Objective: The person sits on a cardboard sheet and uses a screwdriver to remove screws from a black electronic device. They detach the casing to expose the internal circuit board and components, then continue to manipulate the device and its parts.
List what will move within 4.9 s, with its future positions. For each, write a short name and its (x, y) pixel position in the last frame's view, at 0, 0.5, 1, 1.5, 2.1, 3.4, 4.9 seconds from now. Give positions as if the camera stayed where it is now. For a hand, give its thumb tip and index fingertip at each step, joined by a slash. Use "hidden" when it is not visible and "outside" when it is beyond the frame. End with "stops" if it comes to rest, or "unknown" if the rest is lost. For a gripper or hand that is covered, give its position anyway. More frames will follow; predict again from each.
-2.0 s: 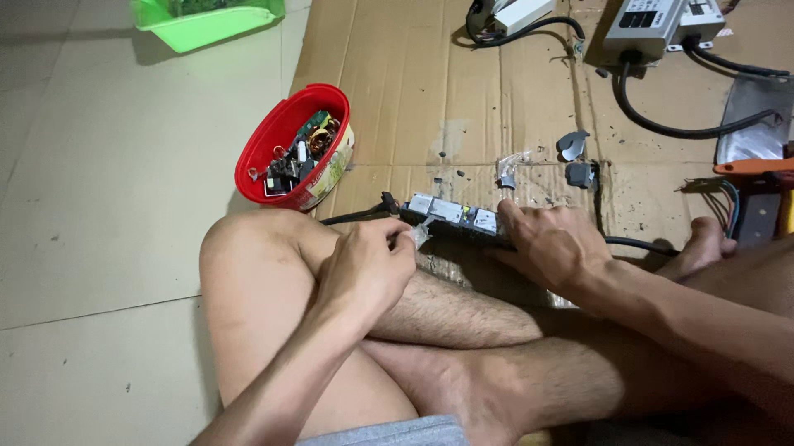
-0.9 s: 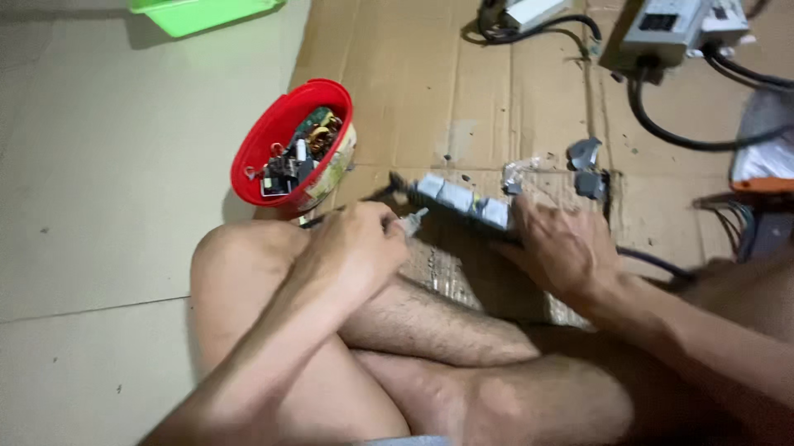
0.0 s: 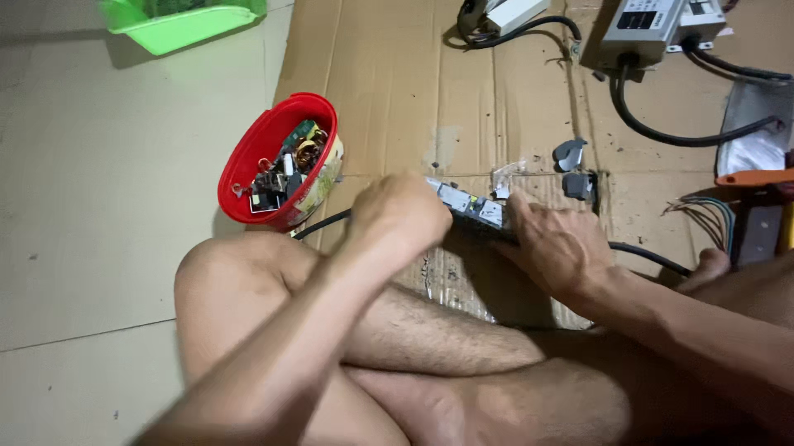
black electronic device with circuit board and cables: (489, 219) (490, 216) (490, 215) (489, 212) (494, 209) (495, 212) (505, 208)
small metal screwdriver tool: (425, 220) (425, 220) (431, 211) (419, 208) (426, 207) (469, 211) (486, 209)
left hand: (428, 211)/(425, 224) (413, 227)/(425, 226) (423, 211)/(429, 216) (405, 211)/(415, 216) (412, 210)/(422, 211) (464, 213)/(468, 229) (480, 224)/(468, 228)
right hand: (502, 250)/(524, 226) (505, 246)/(527, 219) (508, 246)/(529, 224) (502, 243)/(531, 223) (495, 237)/(525, 212) (510, 243)/(533, 222) (500, 234)/(528, 232)

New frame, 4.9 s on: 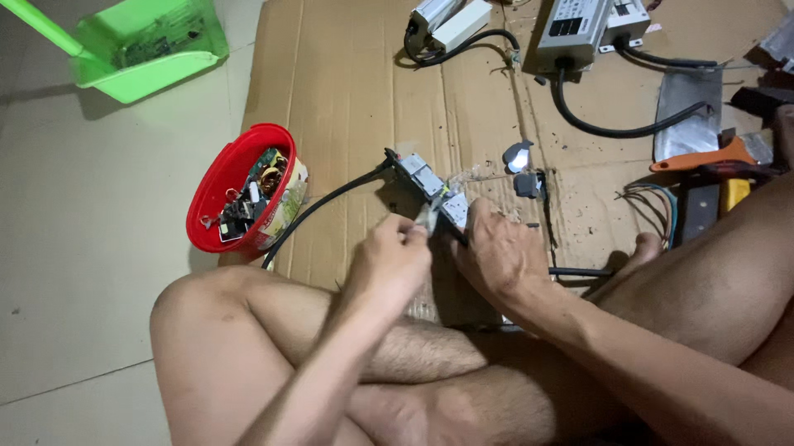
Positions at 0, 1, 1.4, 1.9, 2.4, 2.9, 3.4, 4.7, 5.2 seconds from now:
black electronic device with circuit board and cables: (455, 213) (452, 228) (455, 228) (451, 230) (451, 225) (450, 222) (450, 227) stops
small metal screwdriver tool: (428, 217) (381, 248) (399, 235) (403, 236) (399, 240) (401, 240) (404, 241) (405, 251) (405, 255)
left hand: (420, 231)/(417, 236) (366, 250)/(374, 246) (389, 233)/(386, 235) (392, 233)/(388, 239) (385, 247)/(394, 246) (403, 188)/(396, 198) (392, 250)/(398, 258) (399, 275)/(391, 289) (392, 264)/(387, 279)
right hand: (453, 238)/(480, 233) (443, 266)/(483, 212) (441, 258)/(477, 213) (432, 266)/(472, 216) (440, 264)/(473, 209) (441, 263)/(473, 206) (443, 261)/(475, 209) (437, 273)/(474, 227) (440, 276)/(471, 220)

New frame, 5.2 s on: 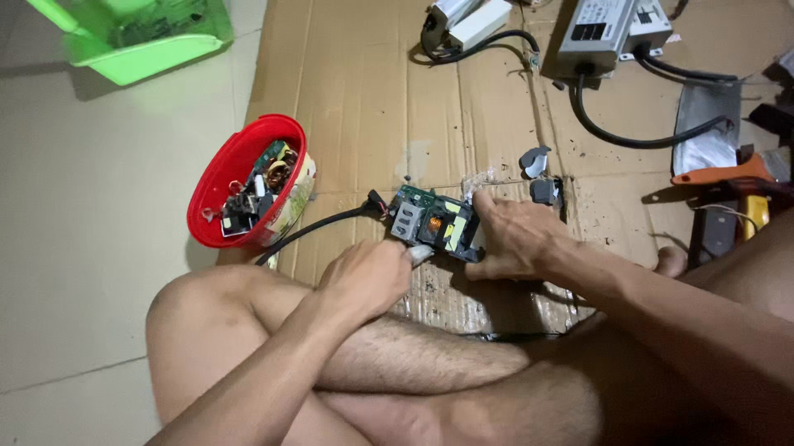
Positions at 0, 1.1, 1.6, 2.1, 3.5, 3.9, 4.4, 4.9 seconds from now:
black electronic device with circuit board and cables: (464, 232) (463, 204) (462, 191) (465, 192) (466, 190) (465, 193) (484, 216) (480, 217)
small metal screwdriver tool: (418, 254) (401, 204) (412, 196) (400, 194) (406, 197) (397, 193) (378, 193) (383, 226)
left hand: (405, 263)/(397, 278) (408, 192)/(388, 198) (410, 202)/(396, 199) (385, 210)/(397, 192) (413, 207)/(403, 219) (397, 211)/(388, 224) (376, 209)/(369, 203) (370, 239)/(370, 231)
right hand: (453, 277)/(486, 221) (448, 223)/(488, 211) (450, 202)/(485, 195) (449, 204)/(490, 202) (450, 201)/(491, 198) (449, 204)/(491, 206) (475, 222)/(508, 193) (469, 252)/(488, 195)

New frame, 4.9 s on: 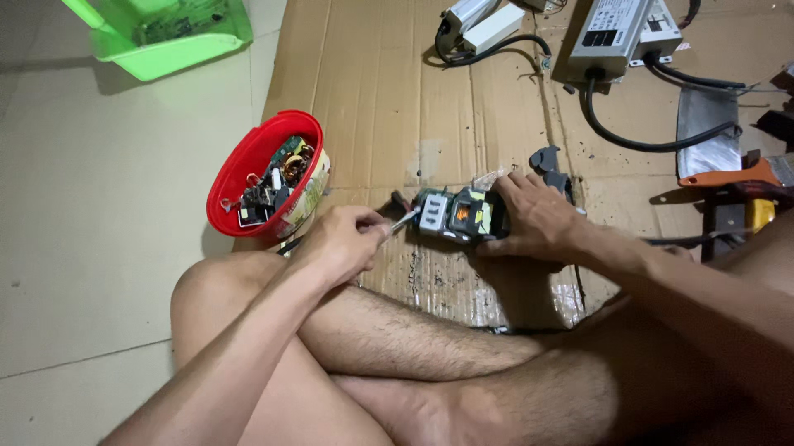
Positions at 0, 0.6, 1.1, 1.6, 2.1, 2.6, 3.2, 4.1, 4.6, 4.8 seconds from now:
black electronic device with circuit board and cables: (490, 219) (488, 231) (488, 231) (482, 218) (492, 238) stops
small metal screwdriver tool: (397, 224) (420, 248) (431, 252) (442, 257) (453, 261) (432, 256) (426, 254) (418, 250) stops
left hand: (385, 235)/(384, 229) (413, 262)/(413, 251) (430, 249)/(427, 251) (486, 272)/(484, 276) (442, 261)/(437, 251) (430, 270)/(433, 266) (462, 274)/(454, 265) (411, 252)/(411, 245) (429, 264)/(433, 259) (442, 249)/(447, 246)
right hand: (479, 254)/(498, 199) (474, 267)/(489, 208) (473, 270)/(487, 209) (491, 250)/(486, 212) (477, 270)/(494, 216) (480, 272)/(510, 226) (486, 268)/(514, 229) (481, 269)/(512, 227) (479, 270)/(513, 227) (477, 282)/(513, 227)

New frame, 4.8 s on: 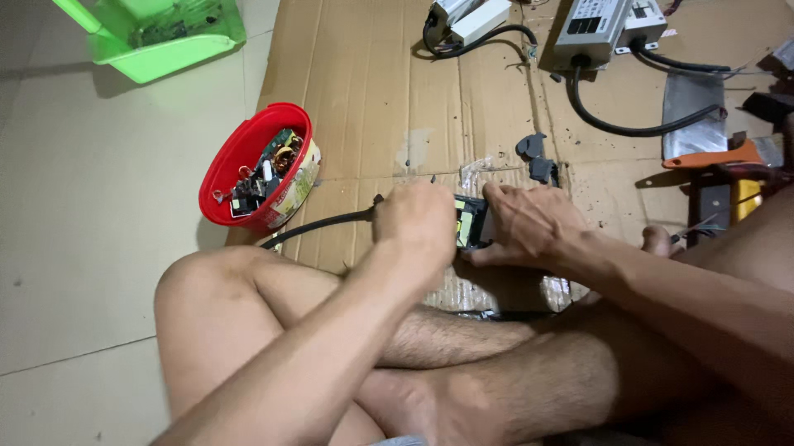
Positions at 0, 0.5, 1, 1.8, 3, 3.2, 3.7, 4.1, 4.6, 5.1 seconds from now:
left hand: (430, 235)/(435, 232) (400, 240)/(401, 235) (412, 223)/(409, 237) (413, 207)/(410, 206) (405, 240)/(407, 240) (400, 233)/(404, 231) (388, 227)/(393, 224) (397, 224)/(399, 219) (390, 239)/(395, 235) (404, 236)/(406, 237)
right hand: (464, 266)/(501, 213) (476, 248)/(504, 210) (471, 257)/(498, 211) (471, 263)/(495, 205) (470, 267)/(495, 210) (465, 265)/(495, 214) (468, 259)/(499, 207) (463, 253)/(496, 203) (457, 246)/(494, 204) (460, 244)/(491, 203)

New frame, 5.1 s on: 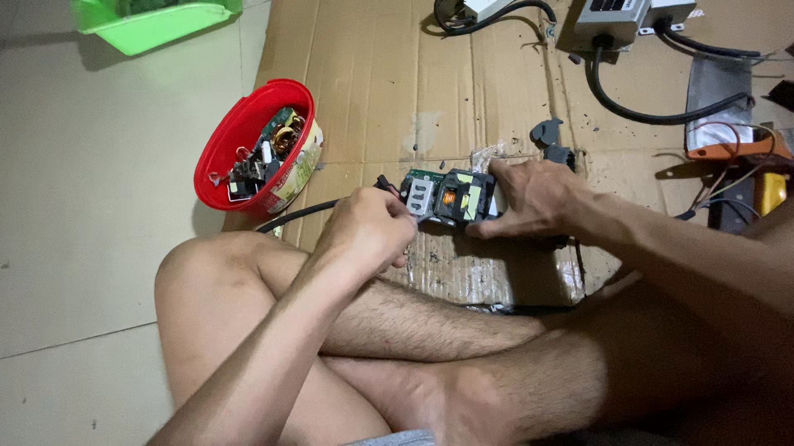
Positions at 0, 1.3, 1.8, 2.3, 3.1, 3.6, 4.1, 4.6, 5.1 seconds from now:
small metal screwdriver tool: (418, 219) (415, 218) (431, 223) (434, 227) (433, 232) (432, 235) (426, 225) (445, 238) (426, 230)
left hand: (411, 223)/(413, 224) (409, 216)/(415, 224) (441, 245)/(424, 225) (433, 233)/(424, 235) (459, 237)/(457, 242) (423, 250)/(427, 233) (409, 239)/(410, 232) (447, 248)/(445, 249) (423, 244)/(424, 244)

